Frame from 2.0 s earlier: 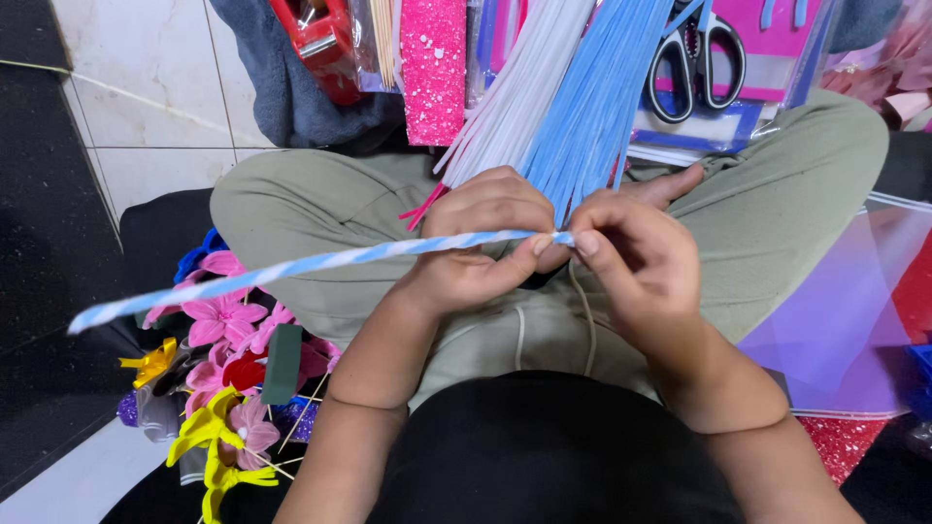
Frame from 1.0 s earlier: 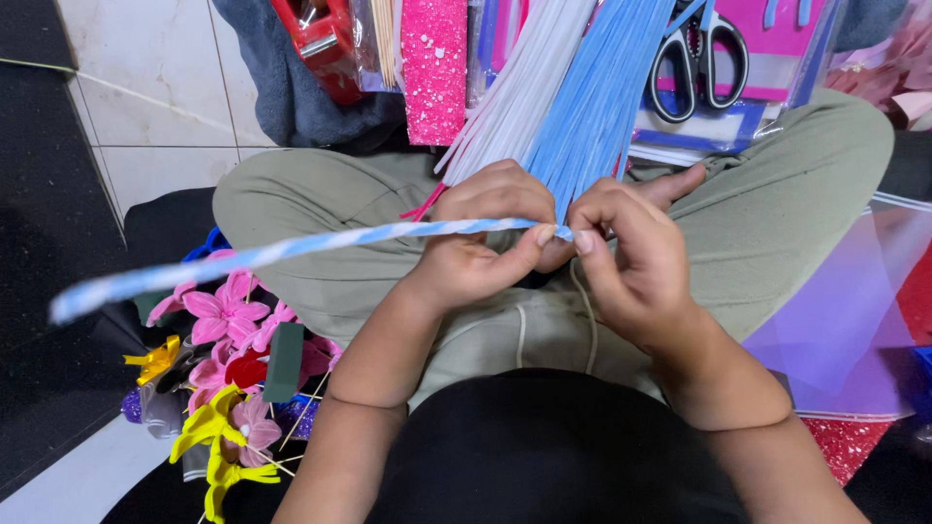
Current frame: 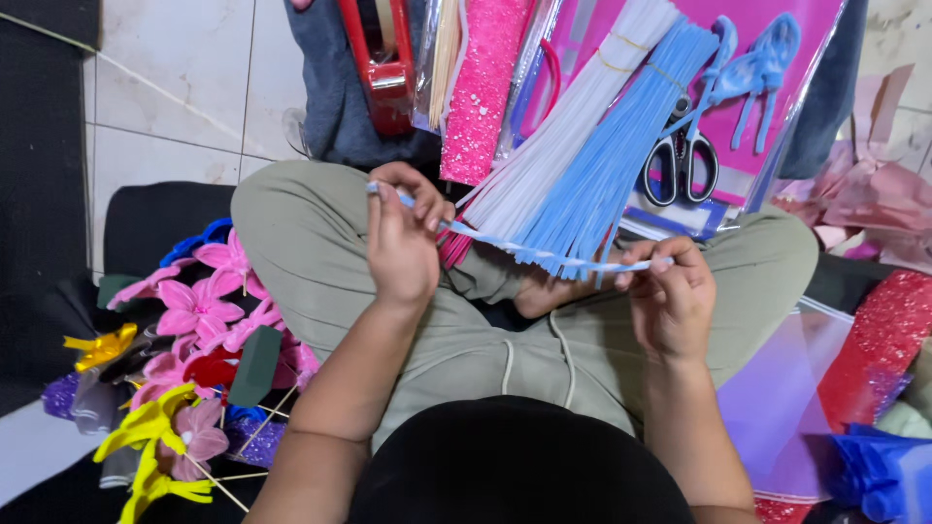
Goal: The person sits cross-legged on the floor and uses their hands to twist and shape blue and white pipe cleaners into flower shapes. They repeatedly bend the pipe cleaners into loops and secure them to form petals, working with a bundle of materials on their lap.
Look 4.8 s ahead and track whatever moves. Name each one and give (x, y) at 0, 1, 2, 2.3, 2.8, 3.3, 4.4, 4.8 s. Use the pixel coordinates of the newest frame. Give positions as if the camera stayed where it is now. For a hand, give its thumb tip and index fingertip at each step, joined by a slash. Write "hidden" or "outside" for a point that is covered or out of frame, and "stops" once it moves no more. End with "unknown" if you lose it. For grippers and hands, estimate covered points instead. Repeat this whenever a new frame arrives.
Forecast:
blue-and-white twisted pipe cleaner: (510, 247) (568, 345) (581, 398) (547, 351) (551, 304) (547, 250) (568, 240) (515, 194)
left hand: (381, 182)/(411, 176) (598, 276)/(634, 315) (576, 318)/(584, 362) (532, 322)/(535, 374) (517, 207)/(531, 283) (501, 149)/(525, 174) (596, 229)/(616, 261) (510, 147)/(539, 187)
right hand: (655, 259)/(658, 260) (577, 268)/(598, 255) (555, 351)/(545, 335) (564, 356)/(546, 378) (568, 333)/(569, 371) (561, 311)/(546, 289) (561, 269)/(560, 269) (607, 232)/(605, 222)

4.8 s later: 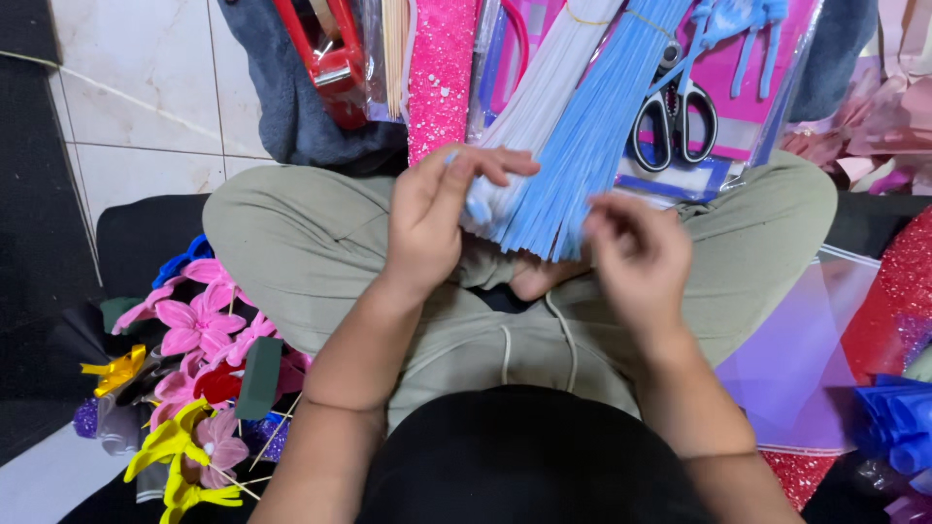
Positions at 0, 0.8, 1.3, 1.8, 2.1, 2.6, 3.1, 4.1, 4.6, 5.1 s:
blue-and-white twisted pipe cleaner: (476, 201) (575, 161) (573, 161) (569, 160) (550, 153) (550, 205) (566, 222) (434, 148) (445, 143) (458, 156)
single light blue pipe cleaner: hidden hidden hidden (572, 260) (617, 227) (643, 227) (672, 240) (468, 161) (472, 166) (476, 178)
left hand: (462, 151)/(503, 187) (578, 118)/(599, 144) (576, 119)/(594, 144) (570, 112)/(593, 137) (536, 99)/(578, 113) (562, 158)/(588, 199) (582, 173)/(623, 185) (387, 74)/(420, 103) (405, 75)/(441, 103) (427, 81)/(464, 121)
right hand: (593, 215)/(590, 205) (624, 105)/(622, 115) (633, 94)/(634, 108) (613, 172)/(615, 178) (638, 243)/(636, 237) (683, 231)/(662, 233) (582, 235)/(584, 237) (518, 270)/(504, 268) (495, 301)/(503, 294) (501, 311)/(495, 296)

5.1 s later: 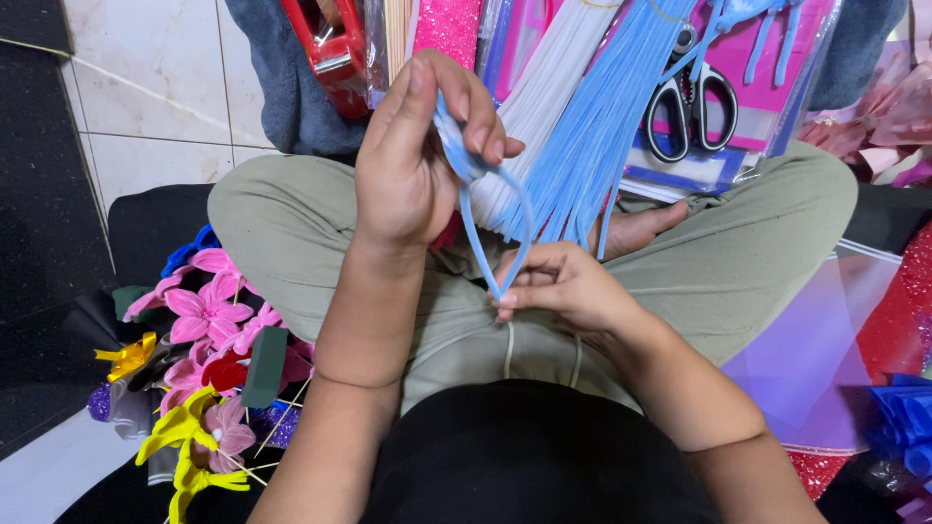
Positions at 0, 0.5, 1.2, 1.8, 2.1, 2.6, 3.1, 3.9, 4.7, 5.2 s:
blue-and-white twisted pipe cleaner: (454, 146) (423, 144) (432, 146) (443, 150) (439, 150) (439, 178) (502, 140) hidden (544, 211) (546, 211)
single light blue pipe cleaner: (476, 169) (453, 161) (460, 163) (470, 167) (467, 165) (475, 226) (526, 253) (666, 148) (612, 248) (578, 238)
left hand: (422, 68)/(461, 109) (383, 76)/(427, 117) (384, 93)/(433, 124) (396, 101)/(447, 130) (383, 84)/(433, 120) (397, 62)/(403, 118) (485, 101)/(508, 104) (578, 186)/(596, 203) (576, 207)/(574, 208) (580, 210)/(582, 204)
right hand: (503, 304)/(497, 289) (522, 276)/(513, 271) (487, 310)/(487, 307) (486, 316)/(483, 314) (500, 316)/(489, 310) (529, 316)/(533, 334) (537, 226)/(527, 203) (600, 169)/(605, 179) (587, 223)/(588, 203) (600, 200)/(586, 207)

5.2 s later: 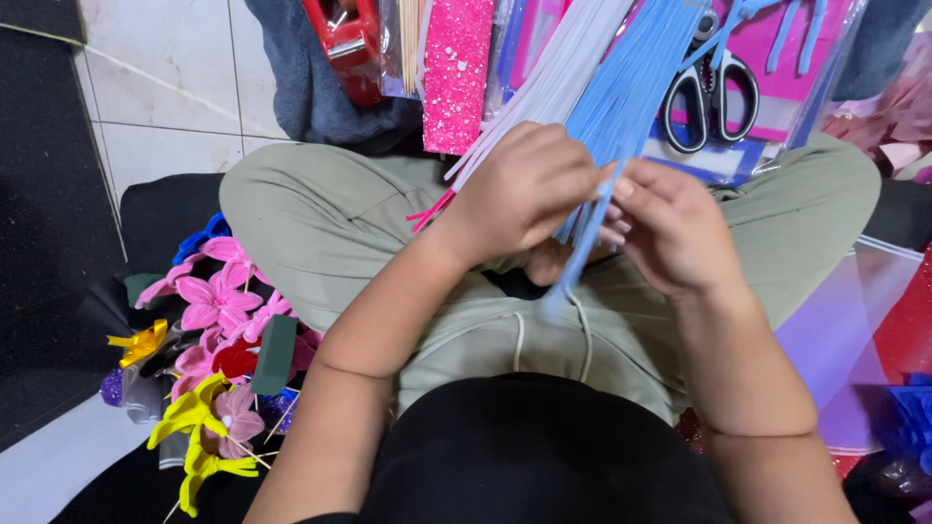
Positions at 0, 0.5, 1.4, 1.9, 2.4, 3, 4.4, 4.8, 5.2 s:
blue-and-white twisted pipe cleaner: (561, 197) (563, 198) (578, 220) (587, 233) (581, 235) (588, 236) (538, 273) (529, 289) (532, 303)
single light blue pipe cleaner: (593, 226) (604, 227) (603, 184) (611, 189) (601, 180) (596, 176) (571, 218) (561, 250) (556, 261)
left hand: (596, 195)/(598, 190) (592, 190)/(590, 203) (596, 190)/(610, 163) (596, 194)/(603, 188) (585, 181)/(594, 178) (598, 185)/(567, 206) (564, 222)/(533, 245) (555, 240)/(518, 259) (559, 245)/(521, 266)
right hand: (616, 187)/(600, 195) (610, 198)/(607, 183) (623, 173)/(617, 181) (603, 207)/(609, 206) (595, 196)/(597, 190) (577, 227)/(579, 211) (562, 272)/(576, 202) (563, 261)/(527, 266) (570, 271)/(550, 298)

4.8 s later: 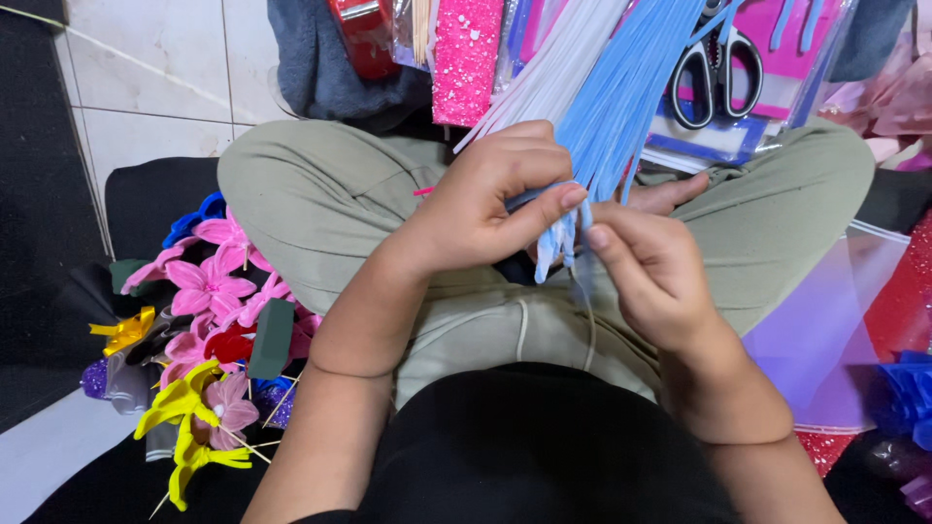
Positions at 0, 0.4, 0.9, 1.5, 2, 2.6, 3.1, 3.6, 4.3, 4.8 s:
blue-and-white twisted pipe cleaner: (553, 245) (556, 260) (550, 254) (558, 179) (552, 185) (533, 189) (537, 196) (535, 207) (532, 217) (530, 199)
single light blue pipe cleaner: (582, 208) (577, 221) (562, 190) (566, 159) (545, 163) (519, 166) (522, 179) (521, 194) (519, 206) (517, 186)
left hand: (583, 191)/(541, 217) (586, 197)/(544, 224) (585, 204)/(567, 207) (589, 176)/(649, 150) (597, 204)/(575, 181) (572, 162)/(542, 213) (585, 172)/(557, 228) (591, 191)/(550, 221) (585, 201)/(558, 223) (602, 193)/(561, 221)
right hand: (582, 223)/(545, 230) (588, 234)/(567, 263) (539, 240)/(533, 275) (558, 215)/(552, 224) (556, 226)/(565, 266) (577, 224)/(595, 223) (586, 227)/(613, 217) (581, 240)/(598, 203) (578, 244)/(584, 200) (578, 222)/(579, 216)

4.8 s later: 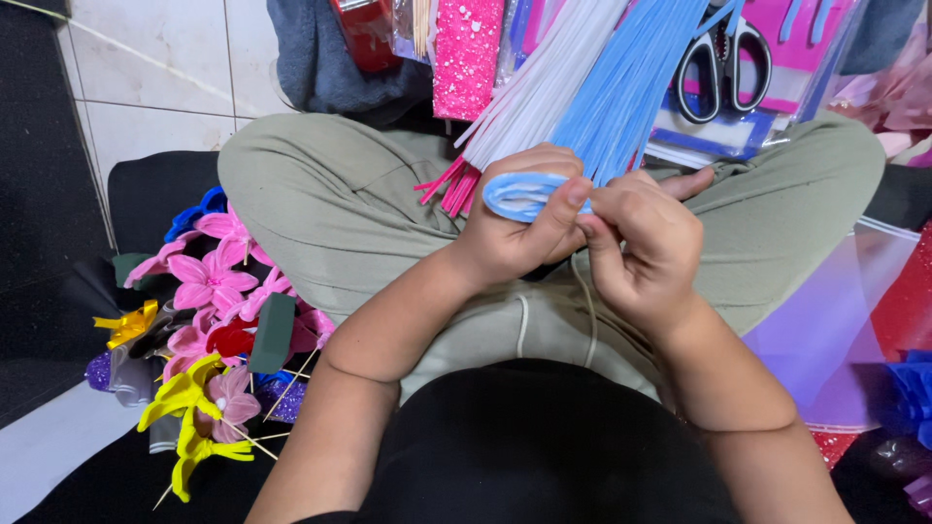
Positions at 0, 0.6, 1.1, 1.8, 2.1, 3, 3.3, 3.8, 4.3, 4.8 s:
blue-and-white twisted pipe cleaner: (527, 196) (537, 185) (541, 244) (522, 157) (520, 196) (527, 189) (530, 182) (571, 159) (612, 181) (601, 167)
single light blue pipe cleaner: (514, 183) (525, 173) (530, 246) (515, 158) (511, 188) (518, 184) (521, 173) (573, 141) (624, 169) (614, 157)
left hand: (599, 192)/(558, 219) (593, 170)/(577, 200) (598, 255)/(589, 242) (564, 125)/(543, 152) (575, 191)/(547, 211) (580, 168)/(551, 190) (579, 175)/(554, 199) (598, 163)/(620, 161) (588, 198)/(556, 218) (586, 191)/(543, 218)
right hand: (576, 220)/(577, 214) (607, 199)/(606, 201) (590, 211)/(582, 220) (587, 191)/(563, 187) (585, 177)/(577, 187) (595, 167)/(587, 166) (581, 175)/(591, 167) (561, 219)/(552, 226) (592, 221)/(600, 150) (590, 146)/(567, 130)

